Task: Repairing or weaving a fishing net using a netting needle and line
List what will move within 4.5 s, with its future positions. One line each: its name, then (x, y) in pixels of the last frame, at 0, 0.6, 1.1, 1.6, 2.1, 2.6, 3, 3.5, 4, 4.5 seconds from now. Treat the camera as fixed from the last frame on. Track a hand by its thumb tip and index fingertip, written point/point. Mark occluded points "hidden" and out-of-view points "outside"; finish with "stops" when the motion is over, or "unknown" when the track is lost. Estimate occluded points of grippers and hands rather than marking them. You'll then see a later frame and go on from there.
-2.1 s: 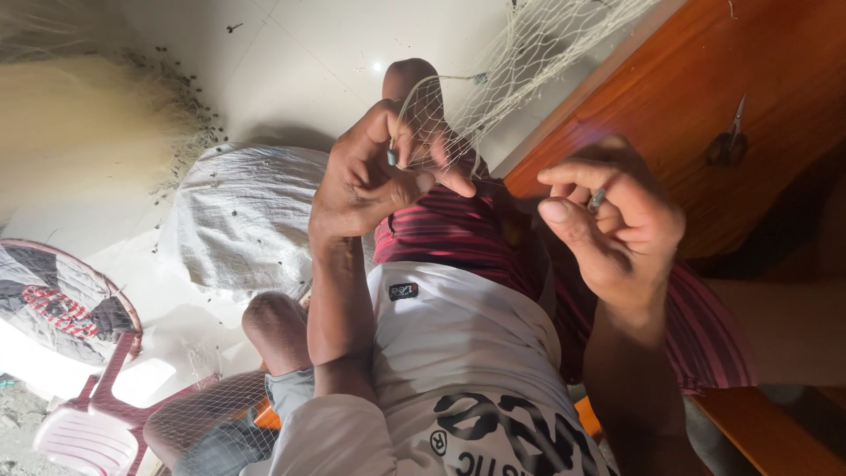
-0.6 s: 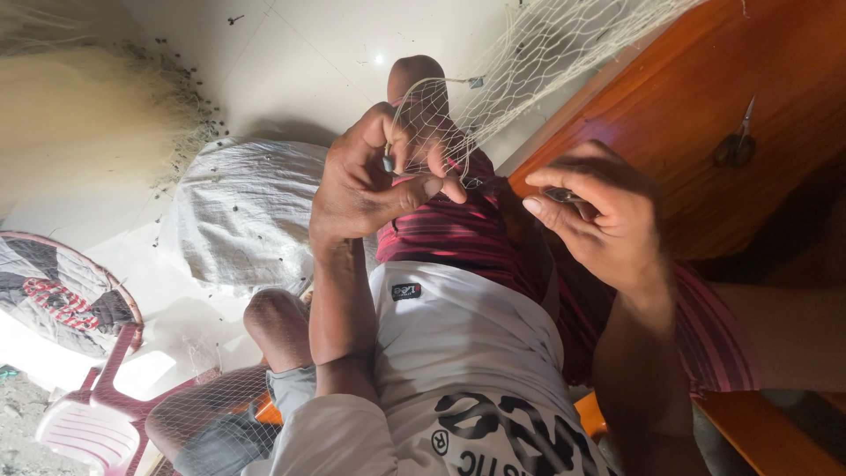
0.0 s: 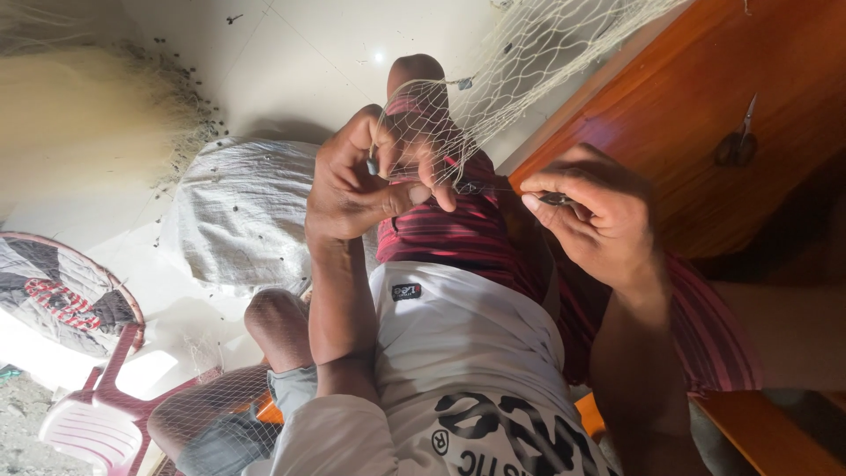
dark netting needle: (558, 200) (565, 211) (592, 203) (606, 207) (577, 222) (474, 220) (474, 190) (470, 189) (467, 227) (467, 227)
left hand: (424, 194)/(381, 172) (439, 185)/(431, 112) (447, 160)/(445, 152) (442, 170)/(441, 162) (425, 160)/(422, 155) (424, 151)/(419, 151) (424, 155)/(426, 155) (422, 159)/(425, 157) (436, 166)/(435, 159) (441, 163)/(438, 162)
right hand: (526, 205)/(525, 184) (531, 217)/(529, 198) (553, 189)/(553, 187) (563, 189)/(562, 201) (539, 238)/(547, 199) (484, 242)/(473, 207) (483, 200)/(474, 178) (476, 193)/(465, 172) (473, 224)/(459, 176) (478, 225)/(461, 178)

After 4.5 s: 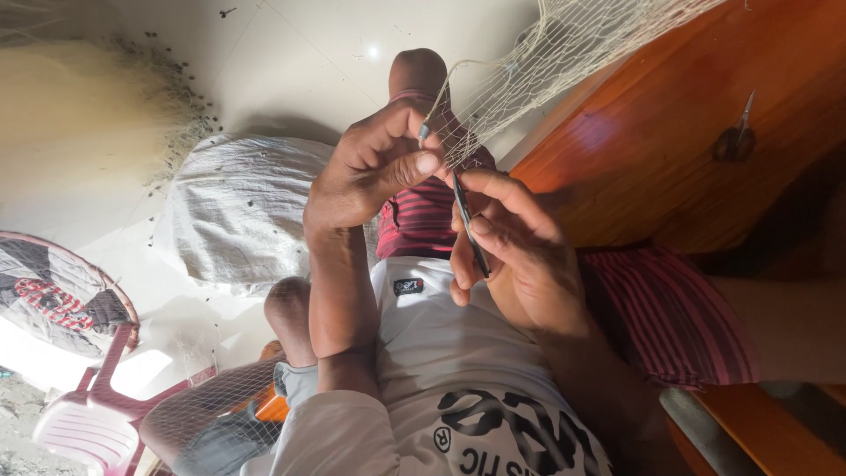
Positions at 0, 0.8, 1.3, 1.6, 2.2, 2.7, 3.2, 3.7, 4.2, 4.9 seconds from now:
white mesh fishing net: (542, 73) (546, 69) (551, 69) (554, 69) (554, 69) (546, 68) (560, 66) (525, 68) (488, 87) (557, 76)
dark netting needle: (469, 225) (473, 227) (470, 227) (470, 227) (468, 219) (480, 198) (472, 177) (587, 164) (647, 76) (497, 198)
left hand: (443, 160)/(440, 159) (445, 161)/(441, 159) (444, 167)/(441, 165) (442, 167)/(439, 165) (446, 169)/(445, 170) (437, 161)/(439, 159) (455, 167)/(454, 163) (421, 157)/(428, 154) (419, 190)/(423, 160) (443, 190)/(459, 158)
right hand: (480, 222)/(463, 175) (482, 224)/(463, 173) (481, 224)/(463, 172) (482, 223)/(461, 173) (479, 214)/(471, 155) (490, 206)/(495, 134) (508, 138)/(488, 127) (639, 183)/(634, 150) (770, 108)/(734, 39) (525, 165)/(526, 174)

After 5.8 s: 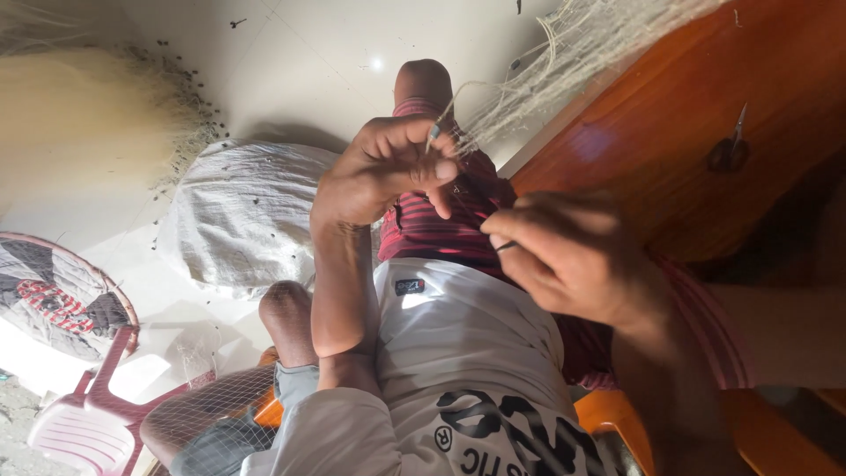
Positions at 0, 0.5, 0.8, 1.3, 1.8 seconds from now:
white mesh fishing net: (549, 73) (504, 64) (419, 77) (438, 85) (510, 66)
dark netting needle: (509, 246) (524, 189) (533, 151) (492, 154) (457, 156)
left hand: (445, 171)/(454, 148) (424, 129)/(428, 120) (367, 98)/(364, 89) (403, 120)/(403, 101) (424, 142)/(425, 125)
right hand: (505, 230)/(492, 226) (472, 217)/(465, 209) (522, 157)/(511, 124) (478, 136)/(446, 122) (464, 150)/(448, 143)

